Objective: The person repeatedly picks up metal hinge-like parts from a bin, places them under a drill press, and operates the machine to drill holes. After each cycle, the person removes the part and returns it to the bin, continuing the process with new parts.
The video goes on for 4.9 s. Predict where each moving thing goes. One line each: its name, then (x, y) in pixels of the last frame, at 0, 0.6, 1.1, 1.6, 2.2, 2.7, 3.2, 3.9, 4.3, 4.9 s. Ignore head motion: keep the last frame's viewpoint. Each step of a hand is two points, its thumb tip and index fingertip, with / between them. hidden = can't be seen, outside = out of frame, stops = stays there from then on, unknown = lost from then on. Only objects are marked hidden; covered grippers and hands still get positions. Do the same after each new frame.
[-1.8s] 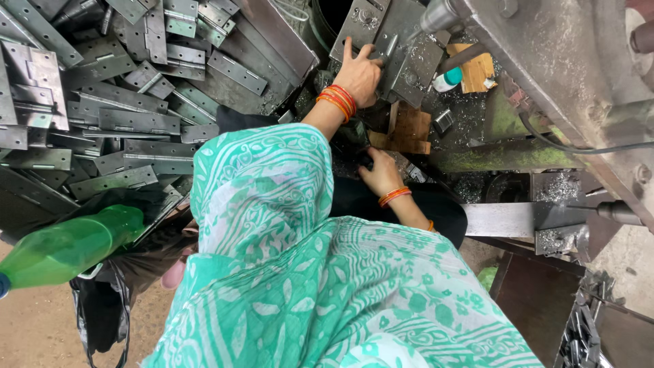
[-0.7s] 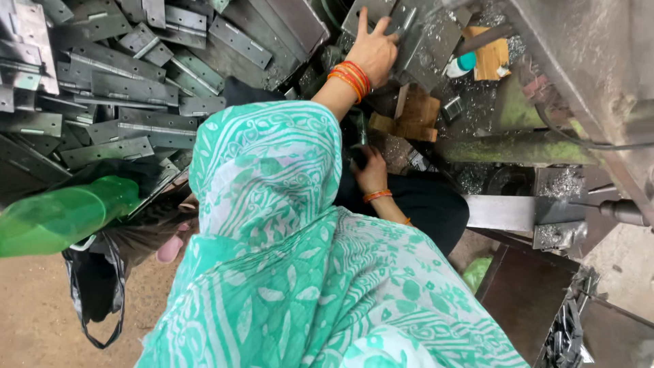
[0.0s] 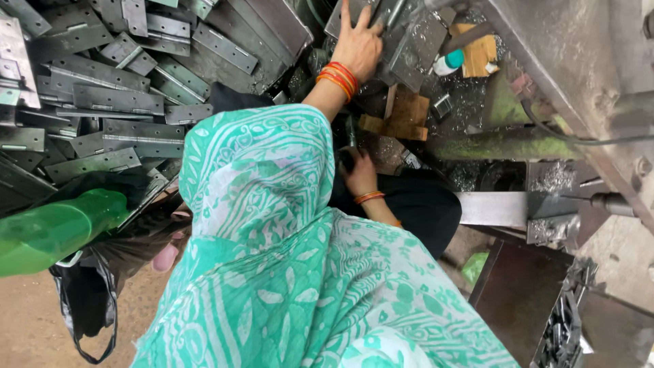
metal hinge: (394, 15) (401, 8) (402, 8) (398, 10) outside (445, 7) stops
metal hinge: (189, 113) (189, 113) (189, 113) (189, 113) (189, 113) hidden hidden hidden (245, 84) (254, 95)
drill press lever with black grip: (347, 158) (364, 141) (347, 156) (359, 147) (350, 154) (391, 133) (391, 131) (379, 135) (370, 139) (371, 135)
left hand: (372, 55)/(372, 49) (376, 58)/(373, 51) (378, 51)/(377, 46) (378, 50)/(371, 46) (379, 38)/(379, 14) (213, 66)/(202, 37) (232, 72)/(243, 60) (246, 72)/(248, 65) (231, 90)/(232, 82) (236, 104)/(238, 93)
right hand: (340, 169)/(343, 154) (357, 148)/(366, 130) (339, 165)/(344, 149) (355, 155)/(363, 137) (342, 161)/(347, 144) (381, 136)/(389, 121) (383, 134)/(391, 119) (369, 138)/(375, 123) (362, 145)/(368, 130) (360, 143)/(367, 130)

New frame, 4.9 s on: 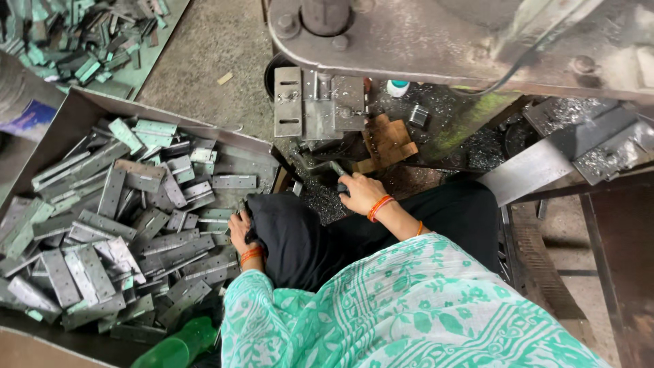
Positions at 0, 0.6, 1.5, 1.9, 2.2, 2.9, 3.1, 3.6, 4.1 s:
metal hinge: (244, 213) (241, 207) (323, 148) (338, 154) (334, 155) (328, 153) (325, 149) (317, 134) (310, 120)
drill press lever with black grip: (344, 187) (347, 189) (361, 206) (369, 214) (369, 214) (369, 214) (369, 214) (355, 202) (357, 215)
left hand: (246, 219)/(244, 210) (244, 216)/(238, 207) (336, 160)/(315, 137) (329, 160)/(319, 140) (332, 167)/(327, 145) (321, 157)/(303, 140) (326, 157)/(310, 138) (318, 146)/(316, 141) (319, 140)/(316, 139)
right hand: (342, 197)/(342, 183) (344, 201)/(344, 186) (333, 179)/(344, 145) (353, 165)/(343, 157) (348, 169)/(340, 153) (357, 156)/(352, 160) (357, 162)/(351, 157) (352, 211)/(353, 185) (356, 225)/(359, 190)

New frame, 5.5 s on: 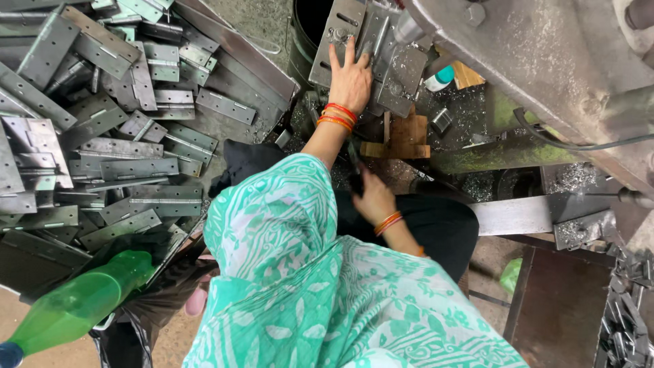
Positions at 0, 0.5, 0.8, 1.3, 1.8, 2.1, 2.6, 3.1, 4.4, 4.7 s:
metal hinge: (379, 43) (386, 33) (383, 29) (373, 30) (375, 71) (379, 76) (404, 87) (379, 72) (378, 46) (376, 39)
drill press lever with black grip: (357, 182) (369, 172) (351, 190) (361, 173) (370, 168) (372, 168) (386, 181) (386, 181) (359, 172) (363, 171)
left hand: (366, 77)/(364, 74) (368, 76)/(366, 67) (366, 66)/(363, 54) (361, 71)/(355, 65) (362, 105)/(359, 96) (369, 97)/(370, 89) (382, 73)/(386, 59) (362, 102)/(363, 74) (364, 76)/(361, 70) (364, 69)/(361, 63)
right hand: (351, 193)/(362, 162) (362, 181)/(368, 155) (348, 196)/(351, 173) (356, 182)/(361, 160) (366, 175)/(372, 159) (365, 172)/(371, 157) (421, 106)/(425, 106) (368, 119)/(375, 101) (353, 179)/(358, 156) (355, 177)/(362, 157)

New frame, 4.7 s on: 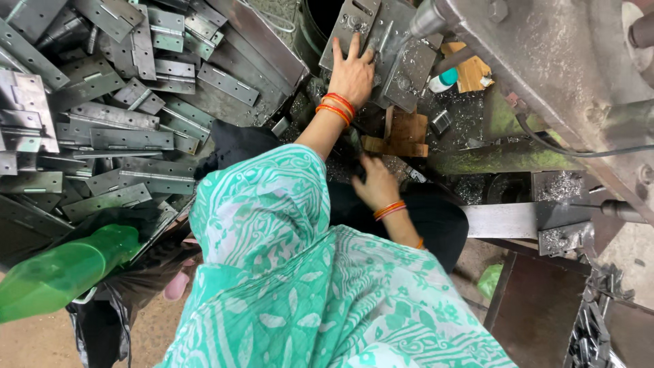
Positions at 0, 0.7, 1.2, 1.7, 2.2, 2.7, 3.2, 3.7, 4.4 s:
metal hinge: (384, 41) (387, 30) (389, 33) (385, 31) (408, 25) stops
metal hinge: (228, 84) (228, 84) (228, 84) (228, 84) (228, 84) (228, 84) (224, 64) (262, 69) (389, 45)
drill press lever with black grip: (361, 172) (358, 170) (357, 171) (344, 187) (375, 155) (375, 156) (373, 160) (366, 163) (371, 162)
left hand: (370, 70)/(367, 64) (370, 66)/(367, 63) (367, 79)/(363, 72) (367, 64)/(363, 60) (314, 66)/(314, 41) (236, 98)/(238, 90) (265, 75)/(271, 69) (247, 96)/(250, 86) (254, 70)/(241, 25)
right hand: (353, 177)/(361, 158) (352, 177)/(358, 157) (350, 181)/(354, 160) (337, 189)/(342, 171) (366, 158)/(371, 143) (366, 157)/(372, 143) (363, 163)/(368, 147) (359, 171)/(364, 155) (361, 171)/(367, 155)

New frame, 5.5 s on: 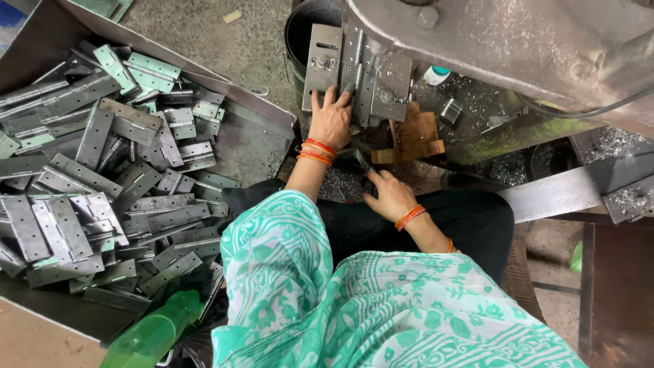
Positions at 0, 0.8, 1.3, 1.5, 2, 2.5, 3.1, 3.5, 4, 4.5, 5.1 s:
metal hinge: (358, 90) (343, 80) (337, 77) (336, 75) (334, 72) (330, 64) (329, 56) (330, 55) (318, 92) (307, 112) (353, 120)
drill press lever with black grip: (371, 185) (369, 185) (362, 182) (362, 186) (362, 188) (355, 203) (359, 191) (355, 203) (357, 175) (359, 171) (378, 190)
left hand: (346, 119)/(347, 108) (348, 103)/(344, 103) (345, 101)/(341, 98) (346, 101)/(342, 99) (347, 98)/(345, 93) (349, 95)/(347, 91) (350, 88)/(346, 81) (349, 84)/(347, 75) (344, 113)/(340, 111) (347, 113)/(342, 110) (356, 101)/(355, 91)
right hand: (366, 197)/(369, 176) (366, 198)/(368, 176) (359, 192)/(363, 172) (361, 199)/(363, 179) (360, 200)/(363, 177) (350, 211)/(353, 191) (358, 204)/(361, 184) (355, 212)/(358, 192) (356, 181)/(360, 164) (358, 178)/(363, 161) (397, 121)/(405, 112)

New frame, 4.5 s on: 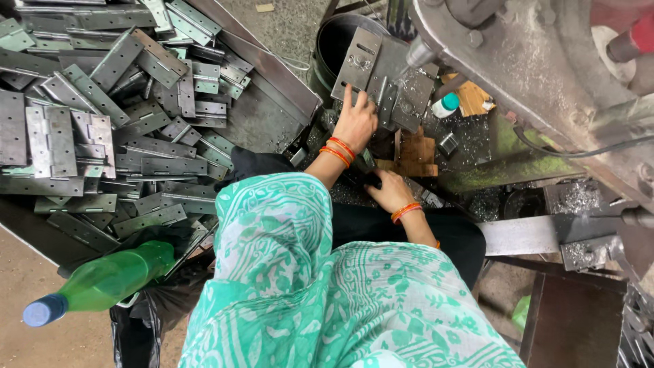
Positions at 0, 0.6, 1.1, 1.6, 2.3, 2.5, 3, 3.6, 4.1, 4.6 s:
metal hinge: (381, 99) (411, 126) (383, 102) (388, 95) (390, 80) (391, 77) (381, 76) (383, 68) (395, 62) (413, 76)
drill press lever with black grip: (372, 180) (387, 200) (387, 200) (366, 201) (363, 201) (362, 201) (358, 203) (365, 192) (360, 201) (384, 181)
left hand: (370, 124)/(366, 121) (387, 113)/(388, 104) (366, 125)/(369, 112) (370, 127)/(369, 115) (374, 111)/(373, 106) (375, 108)/(373, 104) (371, 106)/(367, 104) (368, 103)/(365, 98) (378, 98)/(378, 93) (319, 105)/(323, 81)
right hand: (366, 187)/(373, 172) (416, 142)/(424, 135) (376, 142)/(378, 125) (359, 211)/(366, 190) (358, 208)/(364, 189) (354, 213)/(358, 194) (350, 211)/(361, 187) (362, 200)/(368, 181) (358, 207)/(361, 189) (380, 180)/(383, 168)

